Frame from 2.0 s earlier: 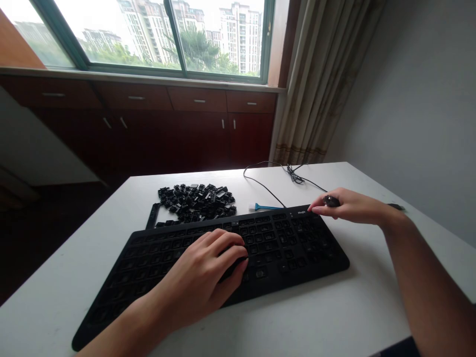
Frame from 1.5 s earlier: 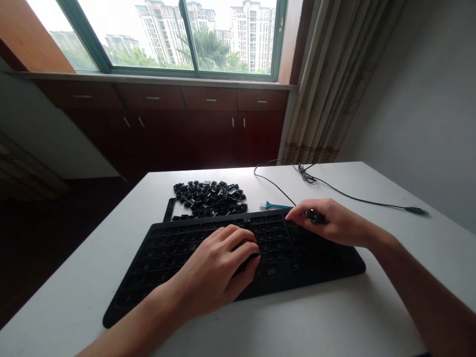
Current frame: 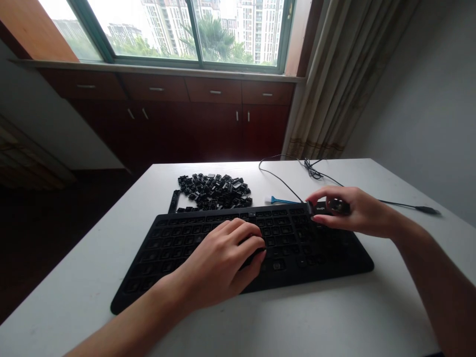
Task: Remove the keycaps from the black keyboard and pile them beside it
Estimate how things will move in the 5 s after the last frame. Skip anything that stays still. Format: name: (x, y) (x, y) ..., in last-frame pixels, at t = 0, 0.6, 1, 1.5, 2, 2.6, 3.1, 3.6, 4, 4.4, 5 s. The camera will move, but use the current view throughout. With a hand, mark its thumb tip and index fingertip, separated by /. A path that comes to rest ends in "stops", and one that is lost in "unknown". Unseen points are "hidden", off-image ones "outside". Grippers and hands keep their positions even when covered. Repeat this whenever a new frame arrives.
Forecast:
black-handled screwdriver: (338, 206) (339, 215) (332, 221) (328, 228) (328, 228) (328, 226) (326, 229) (322, 222) (322, 221) (321, 220) (324, 218)
small oblong black keycap: (309, 208) (312, 224) (307, 231) (303, 234) (303, 233) (302, 233) (299, 234) (299, 231) stops
right hand: (317, 223)/(307, 204) (324, 237)/(310, 219) (317, 241)/(303, 225) (312, 245)/(297, 228) (310, 246)/(301, 228) (309, 243)/(300, 226) (307, 243)/(296, 230) (305, 240)/(299, 227) (304, 243)/(299, 226) (305, 242)/(300, 225) (307, 241)/(301, 223)

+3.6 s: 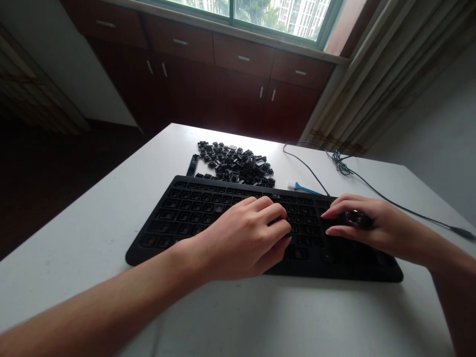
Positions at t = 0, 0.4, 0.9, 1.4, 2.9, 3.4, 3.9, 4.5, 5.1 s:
black-handled screwdriver: (357, 219) (357, 219) (356, 217) (361, 216) (438, 266) (431, 276) (434, 277) (444, 281) (443, 285)
small oblong black keycap: (326, 224) (326, 225) (326, 224) (330, 222) (391, 248) (386, 249) (389, 243) (390, 248) (388, 249)
left hand: (289, 240)/(287, 237) (288, 240)/(287, 237) (287, 240)/(287, 238) (286, 240)/(290, 237) (282, 235)/(292, 233) stops
right hand: (332, 234)/(325, 219) (331, 237)/(325, 219) (333, 237)/(325, 217) (337, 236)/(329, 215) (401, 263)/(384, 244) (402, 262)/(383, 247) (404, 263)/(386, 251) (403, 266)/(402, 256) (405, 270)/(401, 266)

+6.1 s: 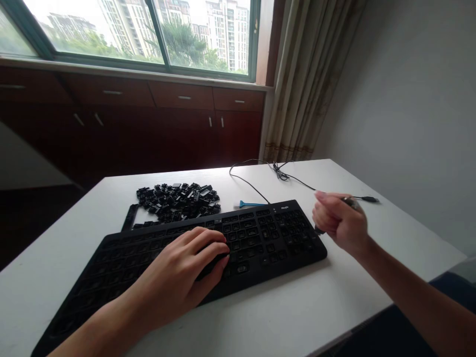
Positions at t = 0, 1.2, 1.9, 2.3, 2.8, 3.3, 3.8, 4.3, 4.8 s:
black-handled screwdriver: (348, 206) hidden (257, 223) (258, 225) (258, 222) (256, 220) (258, 222) (258, 215) (215, 189)
long black spacebar keycap: (129, 218) (129, 218) (129, 218) (129, 218) (129, 218) (129, 218) (129, 218) (125, 226) (111, 229)
left hand: (221, 259)/(230, 253) (224, 265)/(227, 258) (225, 266)/(228, 257) (225, 267)/(227, 256) (214, 254)/(216, 247) (32, 346)/(59, 329) (103, 219)/(111, 220) (130, 222)/(124, 221) (117, 229)/(107, 233)

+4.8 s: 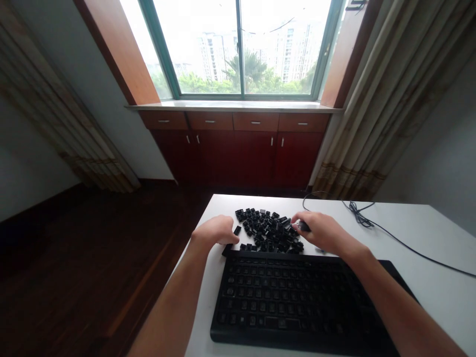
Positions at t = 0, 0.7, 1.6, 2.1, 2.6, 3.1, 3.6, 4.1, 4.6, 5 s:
black-handled screwdriver: (303, 226) (298, 219) (292, 216) (323, 261) (329, 274) (330, 286) (331, 273) (335, 277) (335, 280) (340, 278)
wide black shift keycap: hidden (285, 221) (283, 221) (299, 244) (309, 254) (304, 252) (314, 256) (310, 256) (312, 258) (310, 260)
left hand: (232, 241)/(226, 242) (232, 241)/(231, 237) (236, 240)/(235, 238) (285, 247)/(283, 234) (302, 257)/(303, 253) (307, 247)/(308, 246) (313, 269)/(312, 250) (304, 255)/(307, 251) (305, 261)/(308, 253) (308, 265)/(316, 261)
right hand: (297, 227)/(294, 226) (294, 223)/(289, 222) (290, 224)/(290, 220) (313, 253)/(304, 246) (312, 265)/(308, 252) (310, 274)/(306, 255) (309, 268)/(313, 245) (316, 266)/(311, 253) (318, 267)/(313, 255) (320, 268)/(316, 257)

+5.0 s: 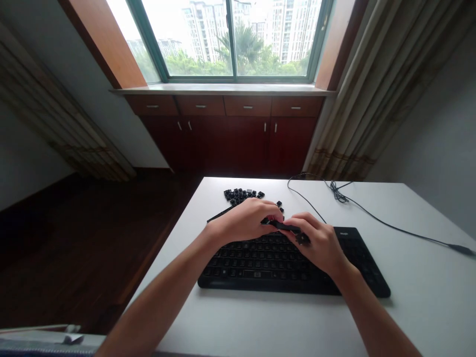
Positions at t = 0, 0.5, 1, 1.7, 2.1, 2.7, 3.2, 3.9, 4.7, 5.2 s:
black-handled screwdriver: (302, 238) (367, 306) (364, 307) (364, 306) (364, 306) (361, 305) (362, 306) (338, 279) (342, 278) (342, 275)
wide black shift keycap: (280, 225) (232, 257) (212, 265) (210, 264) (211, 265) (249, 253) (304, 264) (307, 263) (311, 264) (314, 266)
left hand: (277, 229)/(283, 226) (233, 264)/(246, 252) (211, 267)/(224, 257) (201, 269)/(219, 264) (202, 275)/(214, 254) (242, 260)/(254, 254) (312, 269)/(316, 265) (309, 271)/(312, 257) (308, 269)/(313, 269) (309, 272)/(316, 271)
right hand: (287, 232)/(284, 223) (347, 289)/(346, 286) (344, 295)/(343, 287) (344, 294)/(343, 284) (343, 297)/(342, 285) (343, 290)/(342, 287) (345, 290)/(343, 287) (326, 272)/(315, 268) stops

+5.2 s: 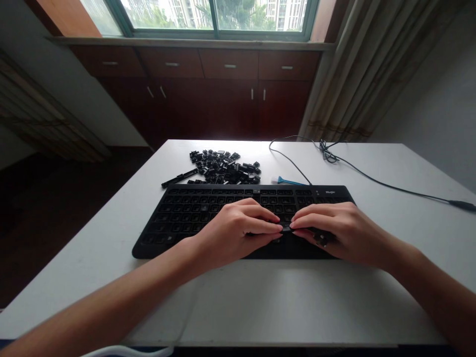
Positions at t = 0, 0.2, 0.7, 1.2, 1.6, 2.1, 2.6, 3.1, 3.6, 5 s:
black-handled screwdriver: (322, 237) (323, 237) (323, 241) (386, 199) (374, 180) (317, 197) (309, 205) (313, 211) (319, 193) (324, 193)
long black spacebar keycap: (179, 178) (179, 178) (179, 178) (179, 178) (179, 178) (179, 178) (179, 178) (179, 178) (181, 179) (208, 164)
left hand: (279, 235)/(288, 235) (279, 234)/(288, 235) (277, 233)/(285, 233) (269, 216)/(276, 203) (265, 201)/(268, 197) (264, 202)/(267, 199) (267, 205)/(269, 201) (255, 200)/(261, 188) (185, 173)/(180, 174) (201, 156)/(211, 154)
right hand: (304, 235)/(292, 231) (305, 235)/(293, 232) (305, 237)/(293, 234) (335, 188)/(356, 217) (292, 171)/(322, 219) (270, 186)/(301, 223) (275, 195)/(298, 229) (276, 203)/(297, 233) (290, 186)/(309, 216) (295, 180)/(308, 208)

